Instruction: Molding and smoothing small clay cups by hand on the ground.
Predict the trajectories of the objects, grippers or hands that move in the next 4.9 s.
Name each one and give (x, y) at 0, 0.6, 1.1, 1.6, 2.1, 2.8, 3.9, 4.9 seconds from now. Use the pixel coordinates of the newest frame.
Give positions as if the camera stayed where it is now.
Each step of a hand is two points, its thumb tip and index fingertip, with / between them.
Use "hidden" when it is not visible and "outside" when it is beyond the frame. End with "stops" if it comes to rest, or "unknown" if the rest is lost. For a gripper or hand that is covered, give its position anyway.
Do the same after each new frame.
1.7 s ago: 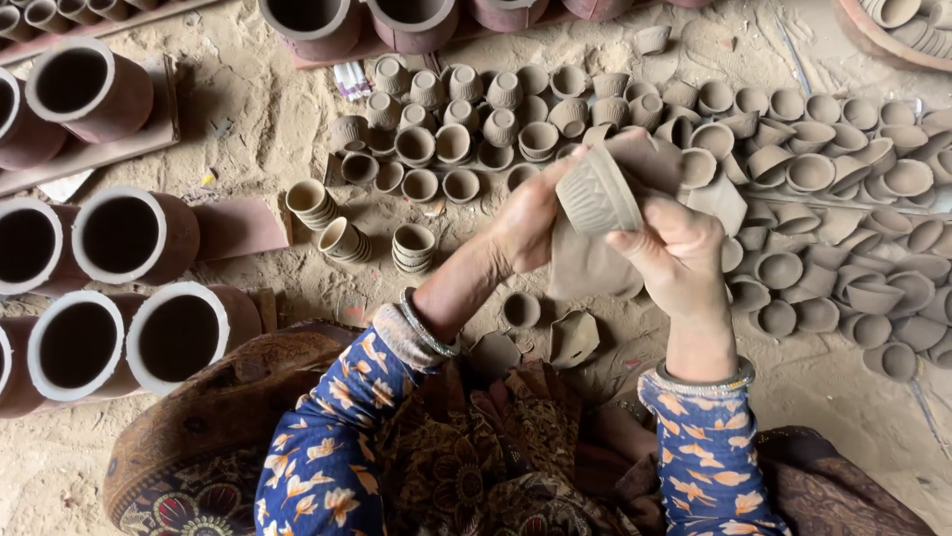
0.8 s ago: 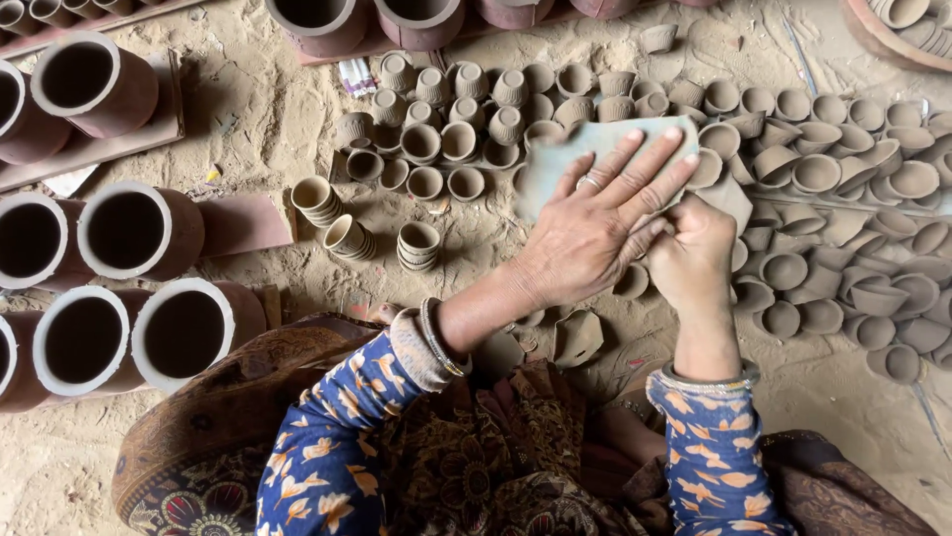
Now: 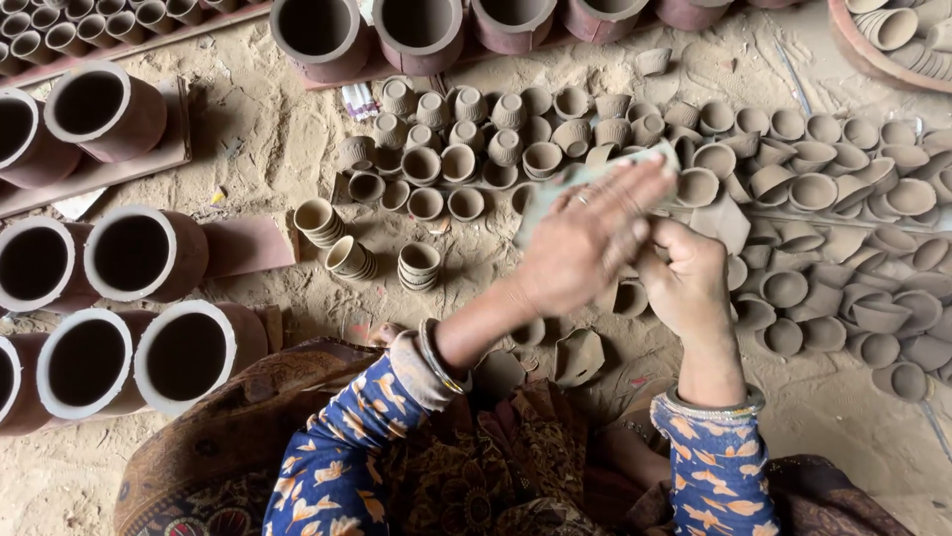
small patterned clay cup: (626, 214) (623, 214) (624, 226) (627, 212) (630, 196) (655, 185) (616, 198) (746, 204)
clay-stained smoothing cloth: (580, 186) (589, 255) (619, 175) (587, 183) (575, 189) (601, 208) (587, 157) (537, 145)
left hand: (656, 246)/(678, 184) (594, 170)/(628, 170) (614, 179)/(630, 172) (621, 183)/(638, 157) (569, 149)/(616, 147) (598, 168)/(618, 153) (538, 140)/(546, 92) (513, 127)/(539, 83)
right hand: (631, 243)/(629, 237) (624, 250)/(625, 233) (622, 260)/(630, 246) (626, 246)/(629, 239) (644, 235)/(637, 202) (647, 201)/(662, 162) (632, 208)/(681, 161) (764, 204)/(700, 170)

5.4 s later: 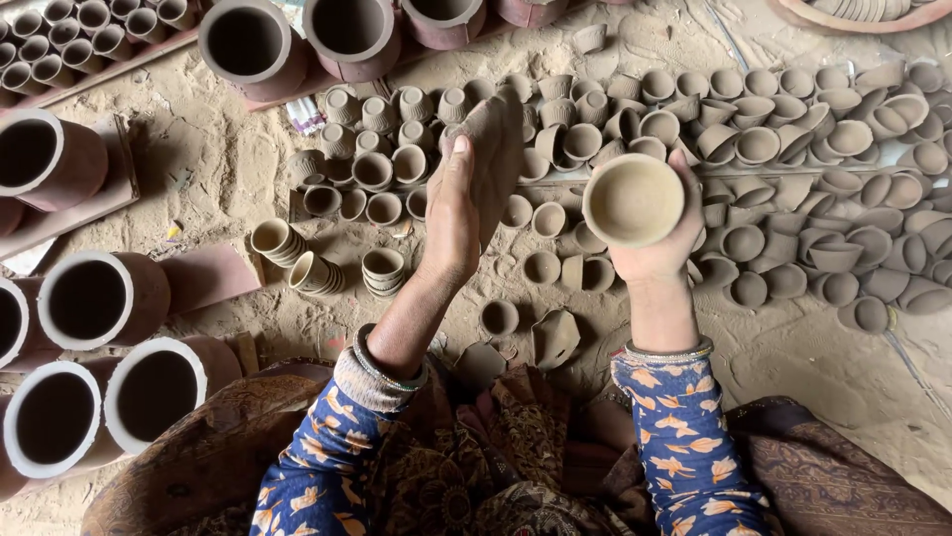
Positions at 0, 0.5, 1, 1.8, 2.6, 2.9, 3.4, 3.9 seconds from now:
small patterned clay cup: (634, 201) (635, 202) (612, 224) hidden (570, 173) (563, 194) (587, 192) (621, 178)
clay-stained smoothing cloth: (494, 156) (496, 139) (514, 183) (566, 219) (532, 196) (521, 161) (525, 173) (562, 170)
left hand: (457, 142)/(481, 111) (488, 154)/(488, 91) (603, 237)/(602, 157) (636, 291)/(662, 224) (495, 150)/(542, 129) (481, 139)/(534, 116) (489, 141)/(542, 113) (559, 201)/(565, 140)
right hand: (690, 166)/(639, 154) (686, 168)/(648, 151) (639, 177)/(605, 160) (611, 189)/(581, 203) (592, 193)/(595, 133) (540, 235)/(574, 144) (546, 222)/(592, 147) (571, 191)/(625, 146)

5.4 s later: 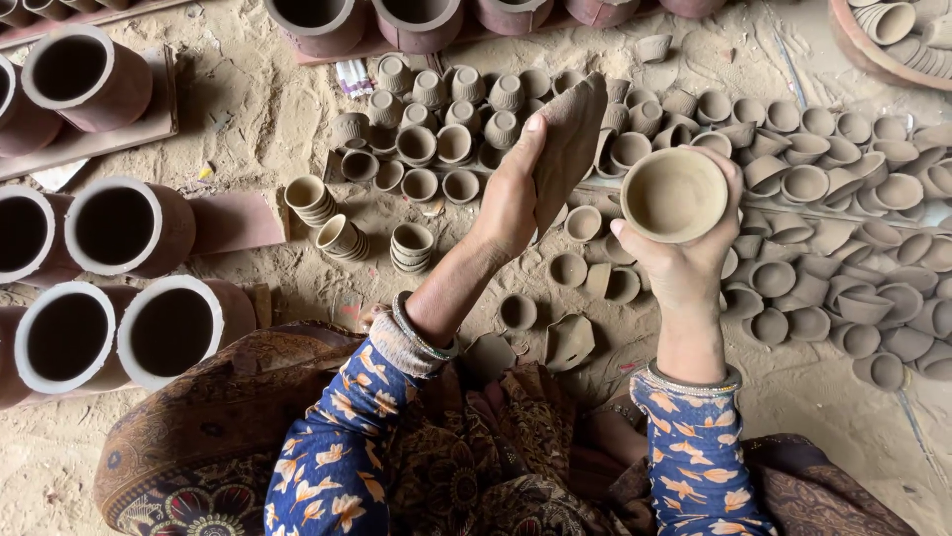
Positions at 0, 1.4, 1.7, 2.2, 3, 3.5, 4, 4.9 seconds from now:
small patterned clay cup: (674, 195) (746, 206) (704, 208) (705, 215) (679, 225) (687, 218) (739, 224) (716, 189)
clay-stained smoothing cloth: (565, 146) (579, 167) (556, 162) (590, 205) (595, 235) (593, 222) (541, 143) (610, 215)
left hand: (538, 118)/(584, 102) (569, 150)/(590, 117) (595, 188)/(628, 125) (634, 264)/(690, 221) (652, 284)/(689, 239) (658, 273)/(698, 233) (536, 128)/(539, 102) (678, 281)/(720, 223)
right hand: (620, 223)/(677, 158) (828, 177)/(711, 184) (771, 173)/(711, 162) (752, 176)/(701, 175) (722, 182)/(680, 189) (728, 175)/(686, 185) (805, 180)/(737, 180) (774, 191)/(719, 165)

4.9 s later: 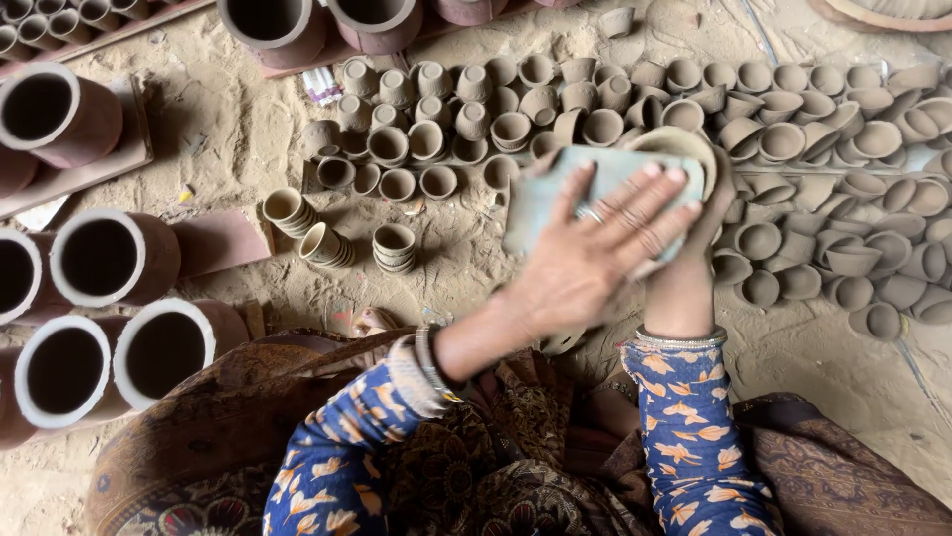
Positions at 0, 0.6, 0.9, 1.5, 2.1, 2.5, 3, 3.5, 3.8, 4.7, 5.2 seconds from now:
small patterned clay cup: (684, 161) (549, 110) hidden hidden hidden hidden (318, 233) stops
clay-stained smoothing cloth: (580, 197) (544, 162) (374, 120) (328, 255) (317, 208) (454, 167) (501, 134) (529, 123) (583, 99) (712, 188) (644, 168)
small patterned clay cup: (501, 173) (501, 173) (501, 173) (501, 173) (501, 173) (501, 173) (501, 173) (501, 173) (501, 173) (524, 179) (546, 164)
left hand: (654, 257)/(687, 194) (521, 152)/(537, 106) (368, 113)/(393, 118) (302, 227)/(315, 234) (293, 188)/(314, 186) (327, 154)/(338, 165) (344, 257)/(323, 238) (322, 219)/(302, 224) (349, 176)/(327, 166) (517, 202)/(515, 196) (513, 169)/(550, 177)
right hand: (745, 158)/(689, 136) (614, 97)/(596, 91) (565, 91)/(542, 97) (506, 106)/(495, 112) (497, 108)/(488, 112) (465, 153)/(474, 154) (522, 117)/(527, 118) (553, 106)/(559, 111) (605, 105)/(613, 116) (723, 182)/(748, 170) (652, 163)/(670, 148)

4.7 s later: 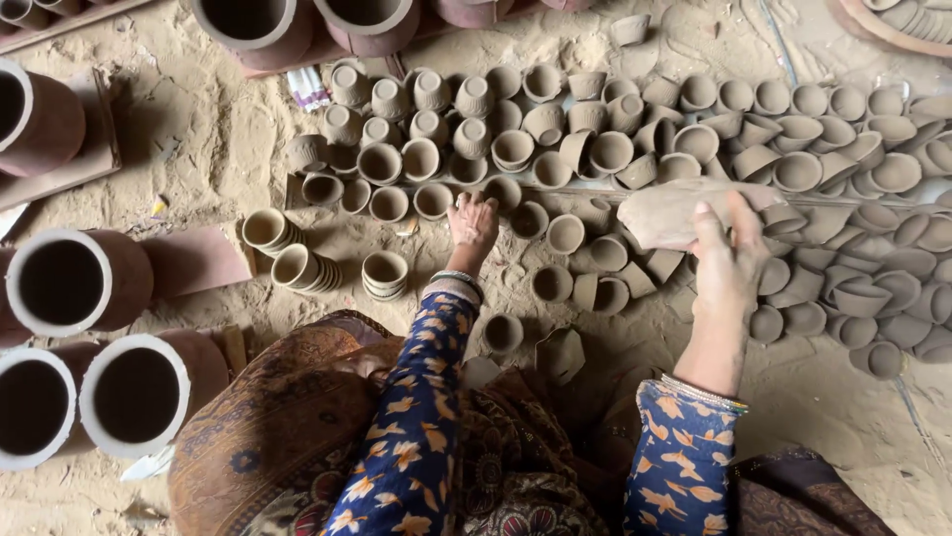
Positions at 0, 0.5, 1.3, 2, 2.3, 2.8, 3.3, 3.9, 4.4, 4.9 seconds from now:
clay-stained smoothing cloth: (692, 213) (624, 196) (538, 150) (479, 187) (485, 184) (432, 104) (599, 191) (570, 316) (492, 207) (541, 242)
small patterned clay cup: (501, 194) (519, 189) (585, 222) (536, 232) (542, 259) (575, 208) hidden hidden hidden hidden
left hand: (495, 216)/(493, 209) (489, 190)/(528, 197) (543, 236)/(543, 176) (404, 159)/(449, 174) (452, 188)/(476, 190) (440, 168)/(452, 161) (610, 281)/(588, 159) (590, 399)/(633, 322) (517, 213)/(517, 168) (560, 282)/(585, 222)
right hand: (702, 209)/(727, 194) (631, 192)/(649, 175) (626, 184)/(587, 155) (587, 192)/(542, 174) (597, 202)/(545, 187) (646, 204)/(591, 142) (672, 157)/(613, 117) (536, 207)/(548, 165) (521, 236)/(532, 249) (540, 225)/(540, 243)

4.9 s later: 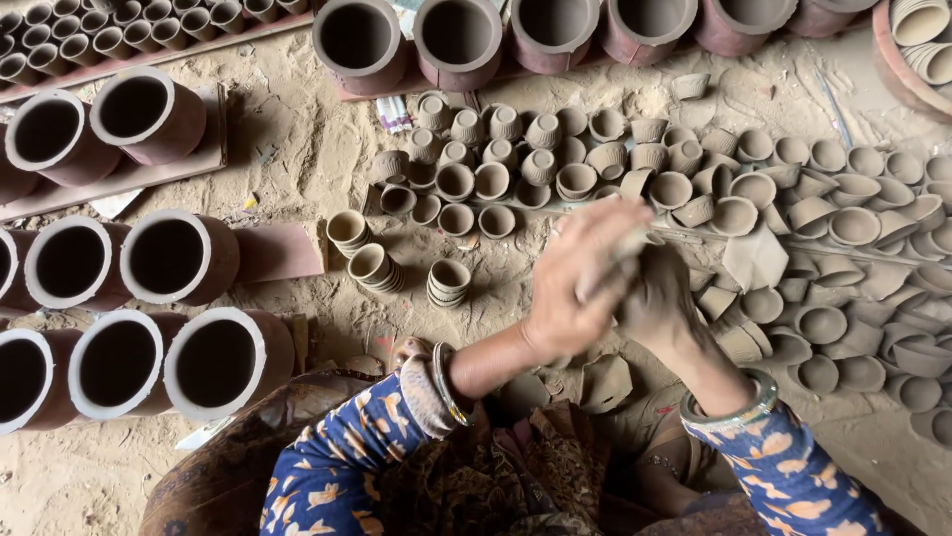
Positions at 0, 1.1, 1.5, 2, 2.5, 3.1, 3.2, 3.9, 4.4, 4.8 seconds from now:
clay-stained smoothing cloth: (617, 253) (578, 209) (628, 278) (658, 292) (592, 212) (591, 208) (592, 215) (588, 212) (627, 313) (597, 235)
small patterned clay cup: hidden hidden hidden hidden (579, 284) (587, 290) (587, 291) hidden hidden (562, 314)
left hand: (631, 290)/(660, 240) (591, 210)/(600, 184) (640, 303)/(671, 254) (619, 220)/(616, 151) (604, 202)/(614, 165) (608, 222)/(632, 204) (594, 210)/(628, 210) (595, 212)/(620, 191) (606, 233)/(628, 183) (588, 233)/(613, 214)
right hand: (611, 247)/(606, 267) (589, 261)/(597, 265) (594, 262)/(602, 284) (595, 238)/(584, 236) (582, 265)/(595, 260) (609, 251)/(607, 252) (602, 260)/(610, 266) (610, 255)/(608, 262) (604, 249)/(590, 248) (569, 302)/(584, 283)

